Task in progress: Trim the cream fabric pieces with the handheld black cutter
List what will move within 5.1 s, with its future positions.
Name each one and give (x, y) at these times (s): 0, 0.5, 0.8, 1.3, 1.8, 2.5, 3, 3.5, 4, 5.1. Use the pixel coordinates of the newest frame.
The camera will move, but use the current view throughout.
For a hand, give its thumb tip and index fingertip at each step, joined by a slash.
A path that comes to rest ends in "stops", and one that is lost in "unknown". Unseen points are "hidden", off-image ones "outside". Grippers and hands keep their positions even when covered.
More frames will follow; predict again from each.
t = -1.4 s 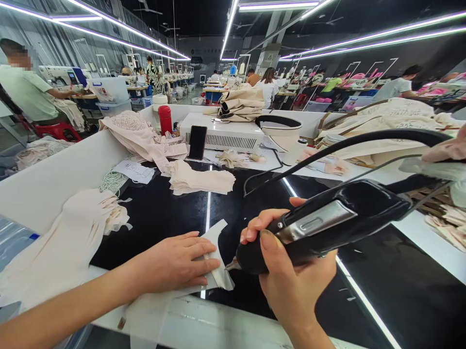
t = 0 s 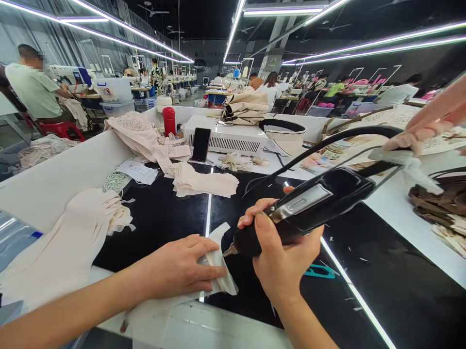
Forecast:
black handheld electric cutter: (306, 209) (314, 221) (315, 222) (315, 221) (299, 212) (291, 207) (292, 206) (281, 199) (276, 194) (365, 205)
cream fabric piece: (205, 278) (218, 298) (214, 297) (214, 295) (213, 293) (214, 293) (214, 291) (213, 291) (214, 291) (226, 312)
left hand: (214, 288)/(225, 271) (229, 303)/(224, 274) (218, 278)/(220, 271) (211, 273)/(217, 266) (210, 274)/(218, 265) (212, 260)/(218, 255) (207, 254)/(214, 254) (207, 254)/(215, 256) (206, 254)/(215, 254) (252, 275)/(218, 255)
right hand: (251, 207)/(282, 197) (255, 221)/(291, 201) (252, 220)/(279, 215) (253, 220)/(287, 203) (249, 211)/(273, 203) (243, 207)/(269, 201) (243, 207)/(273, 194) (241, 199)/(268, 188) (238, 195)/(261, 189) (248, 262)/(221, 256)

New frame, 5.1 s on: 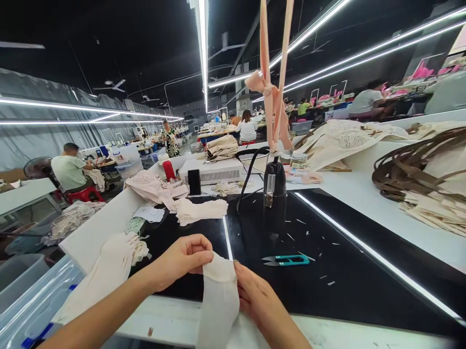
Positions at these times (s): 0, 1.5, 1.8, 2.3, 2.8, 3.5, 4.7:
cream fabric piece: (220, 299) (216, 308) (215, 307) (211, 314) (207, 315) stops
left hand: (220, 254)/(208, 257) (189, 314)/(193, 314) (187, 323)/(188, 321) (201, 294)/(198, 292) (195, 293)/(189, 297) (198, 306)/(189, 310) (191, 297)/(185, 304)
right hand: (230, 259)/(218, 266) (200, 257)/(209, 276) (201, 259)/(210, 280) (195, 265)/(196, 280) (192, 313)/(195, 315) (194, 299)/(197, 308) (194, 296)/(201, 306)

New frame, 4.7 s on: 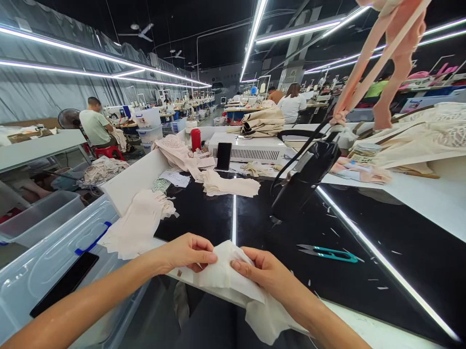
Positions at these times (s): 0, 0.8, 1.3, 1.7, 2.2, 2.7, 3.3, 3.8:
cream fabric piece: (234, 277) (234, 249) (230, 251) (230, 250) (232, 249) (251, 253) (227, 248) (227, 252)
left hand: (223, 260)/(211, 263) (196, 227)/(206, 230) (207, 260)/(213, 231) (209, 257)/(208, 223) (189, 244)/(207, 242) (212, 239)/(217, 246) (225, 240)/(215, 247) (205, 264)/(206, 258)
right hand: (228, 261)/(228, 269) (248, 263)/(242, 263) (246, 255)/(238, 250) (247, 257)/(238, 249) (240, 270)/(230, 257) (216, 255)/(212, 239) (225, 223)/(230, 241) (225, 222)/(229, 240)

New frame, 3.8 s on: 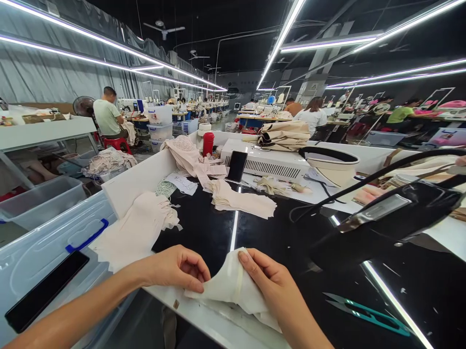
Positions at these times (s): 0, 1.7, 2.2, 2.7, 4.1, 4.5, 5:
cream fabric piece: (234, 286) (238, 299) (243, 317) (248, 339) outside stops
teal thread snips: (366, 314) (366, 314) (347, 314) outside outside outside outside
left hand: (207, 296)/(207, 285) (244, 262)/(234, 266) unknown
right hand: (236, 249)/(237, 270) (245, 281)/(235, 262) (347, 321)/(333, 294) outside outside outside outside

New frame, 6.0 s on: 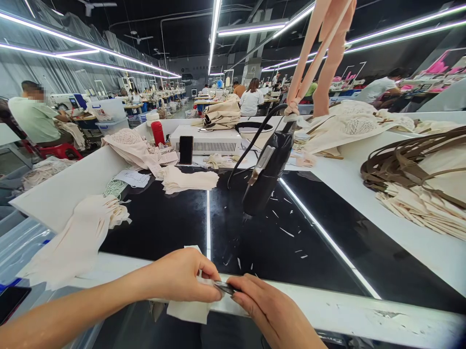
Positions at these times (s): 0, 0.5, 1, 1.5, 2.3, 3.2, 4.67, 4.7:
cream fabric piece: (191, 306) (193, 305) (193, 306) (193, 308) (194, 311) (198, 311) (209, 309) (209, 309)
teal thread snips: (230, 289) (233, 288) (232, 290) (231, 291) (232, 296) (239, 305) (256, 298) (256, 297)
left hand: (217, 298)/(216, 301) (222, 301)/(216, 296) (218, 298)/(211, 298) (217, 299)/(210, 303) (217, 305)/(207, 305) (225, 320)/(214, 318) (220, 313)/(220, 306) (220, 314)/(221, 306)
right hand: (232, 287)/(218, 283) (234, 284)/(221, 286) (235, 289)/(221, 287) (232, 288)/(220, 290) (230, 291)/(218, 291) (243, 305)/(227, 299) (236, 292)/(238, 308) (236, 292)/(238, 308)

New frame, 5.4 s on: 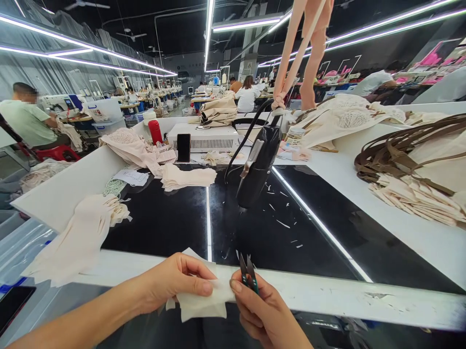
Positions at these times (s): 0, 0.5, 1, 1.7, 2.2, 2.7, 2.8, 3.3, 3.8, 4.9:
cream fabric piece: (202, 296) (202, 295) (192, 299) (191, 295) (194, 255) (176, 180) (177, 166) (187, 176) (188, 175) (194, 175)
teal thread snips: (248, 275) (245, 275) (255, 262) (277, 239) (277, 226) hidden hidden hidden hidden hidden
left hand: (220, 295)/(215, 289) (216, 287)/(210, 284) (221, 291)/(208, 283) (209, 273)/(201, 276) (198, 257)/(194, 260) (162, 166)/(160, 173) (165, 155)/(164, 160) (173, 180)/(177, 181) (165, 171)/(175, 167) (119, 185)/(122, 188)
right hand: (230, 274)/(233, 287) (227, 270)/(227, 280) (244, 254)/(230, 246) (268, 237)/(266, 228) unknown

